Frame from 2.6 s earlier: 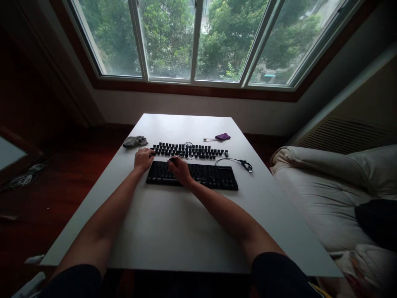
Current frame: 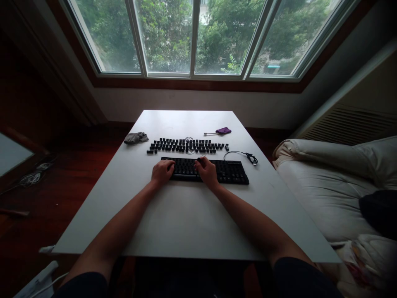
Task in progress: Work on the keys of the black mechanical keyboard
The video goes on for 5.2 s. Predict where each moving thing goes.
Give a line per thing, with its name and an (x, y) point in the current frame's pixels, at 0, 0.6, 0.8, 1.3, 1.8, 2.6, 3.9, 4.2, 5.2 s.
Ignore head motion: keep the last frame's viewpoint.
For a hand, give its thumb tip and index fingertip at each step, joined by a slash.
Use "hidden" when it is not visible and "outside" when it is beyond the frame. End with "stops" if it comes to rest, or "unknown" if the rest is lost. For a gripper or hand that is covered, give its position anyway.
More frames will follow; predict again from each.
black mechanical keyboard: (204, 171) (212, 172) stops
wire keycap puller: (199, 161) (190, 160) (186, 159) (182, 162) (183, 164) (186, 160) (189, 156) stops
black keycap: hidden hidden hidden hidden hidden hidden (183, 162) (182, 161) (167, 155)
left hand: (174, 165)/(176, 164) (179, 175)/(184, 167) (177, 174)/(183, 166) (178, 175)/(182, 166) (179, 179)/(181, 168) (178, 170)/(180, 166) (182, 164)/(183, 160) (181, 164)/(183, 157) (168, 154)/(167, 152)
right hand: (196, 161)/(197, 163) (189, 162)/(188, 161) (186, 161)/(185, 160) (183, 166)/(182, 165) (182, 170)/(182, 169) (185, 164)/(186, 162) (188, 157)/(189, 158) stops

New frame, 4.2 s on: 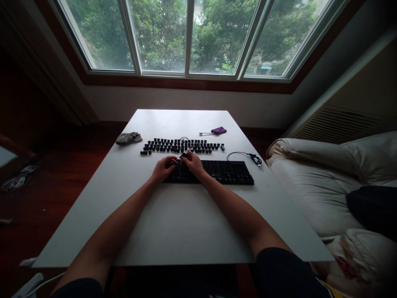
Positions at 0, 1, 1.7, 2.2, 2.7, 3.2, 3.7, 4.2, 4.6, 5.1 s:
wire keycap puller: (183, 156) (186, 155) (185, 156) (185, 156) (183, 157) (180, 163) (184, 159) (181, 160) (180, 167) (185, 159)
black keycap: (176, 162) (160, 156) (154, 151) (152, 152) stops
left hand: (175, 166)/(177, 158) (162, 156)/(161, 153) (154, 153)/(155, 151) (156, 154)/(157, 152) (165, 163)/(168, 163) (170, 166)/(172, 167) stops
right hand: (182, 158)/(183, 158) (183, 157)/(185, 159) (183, 157)/(185, 158) (183, 157)/(185, 158) (182, 160)/(183, 160) (180, 171)/(181, 169) (183, 163)/(185, 161) (181, 167)/(182, 166) (182, 175)/(180, 173) (182, 166)/(184, 164)

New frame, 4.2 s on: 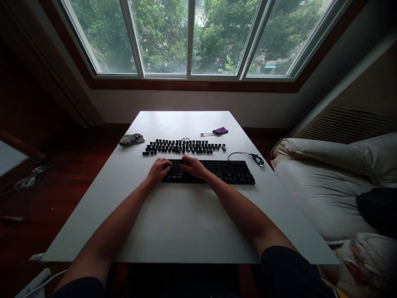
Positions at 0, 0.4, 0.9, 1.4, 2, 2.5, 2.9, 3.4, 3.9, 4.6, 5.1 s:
black keycap: hidden hidden hidden hidden (179, 166) (180, 165) (180, 165) (161, 155) (159, 151) (156, 153) (156, 153)
left hand: (170, 166)/(173, 167) (170, 166)/(173, 167) (170, 166)/(173, 167) (178, 169)/(180, 165) (176, 169)/(179, 162) (177, 169)/(181, 166) (180, 170)/(182, 167) (161, 155)/(162, 153) (160, 153)/(161, 151) (171, 160)/(174, 160) (178, 167)/(180, 167)
right hand: (181, 167)/(182, 166) (182, 175)/(181, 173) (182, 166)/(184, 164) (183, 165)/(184, 163) (181, 163)/(184, 162) (183, 159)/(185, 161) (183, 159)/(185, 160) (183, 159)/(185, 161) (184, 160)/(185, 161) (185, 157)/(187, 161) (184, 166)/(187, 167)

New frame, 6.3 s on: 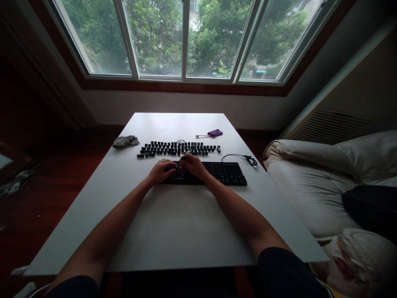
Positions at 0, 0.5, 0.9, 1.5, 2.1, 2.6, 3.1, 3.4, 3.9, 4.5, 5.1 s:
black keycap: hidden (176, 167) (175, 167) (178, 166) (159, 155) stops
left hand: (175, 170)/(177, 166) (176, 172)/(176, 167) (176, 172)/(176, 168) (176, 172)/(179, 167) (160, 157)/(161, 154) (159, 157)/(159, 153) (158, 157)/(159, 154) (158, 157)/(160, 155) (158, 157)/(161, 154) (159, 157)/(162, 155) (149, 154)/(154, 151)

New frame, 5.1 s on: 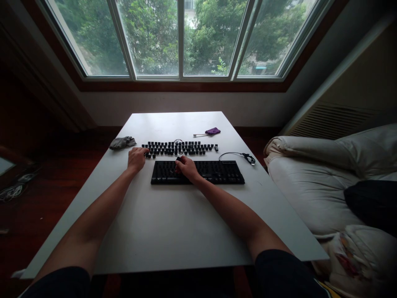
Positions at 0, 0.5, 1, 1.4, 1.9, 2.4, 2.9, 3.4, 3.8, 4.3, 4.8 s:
wire keycap puller: (179, 159) (180, 159) (180, 159) (180, 159) (179, 159) (179, 159) (179, 159) (178, 160) (179, 161) (175, 168) (175, 165)
left hand: (144, 154)/(150, 151) (146, 156)/(150, 152) (142, 155)/(148, 151) (140, 156)/(146, 151) (137, 157)/(139, 152) (136, 157)/(139, 154) (137, 156)/(140, 155) (164, 167)/(167, 167) (171, 184)/(174, 173) stops
right hand: (176, 161)/(177, 162) (176, 161)/(177, 162) (176, 161)/(177, 162) (176, 161)/(177, 162) (175, 161)/(177, 162) (176, 161)/(176, 163) (176, 162)/(177, 161) (179, 166)/(178, 164) (180, 166)/(179, 164) (177, 174)/(176, 173) (175, 171)/(176, 170)

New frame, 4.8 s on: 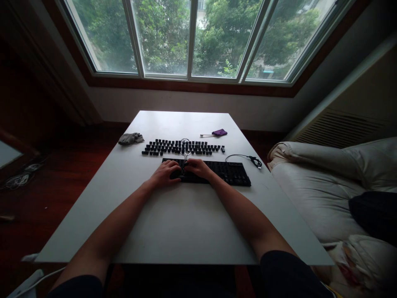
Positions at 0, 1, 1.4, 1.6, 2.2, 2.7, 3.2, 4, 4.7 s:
black keycap: hidden hidden (182, 168) (182, 167) (184, 166) (182, 165) (182, 165) (166, 153) (167, 151)
left hand: (180, 180)/(183, 170) (182, 170)/(183, 166) (182, 172)/(181, 168) (182, 172)/(181, 168) (181, 171)/(184, 166) (182, 171)/(185, 168) (182, 170)/(184, 166) (168, 155)/(169, 153) (168, 154)/(169, 153)
right hand: (185, 169)/(186, 169) (187, 161)/(187, 161) stops

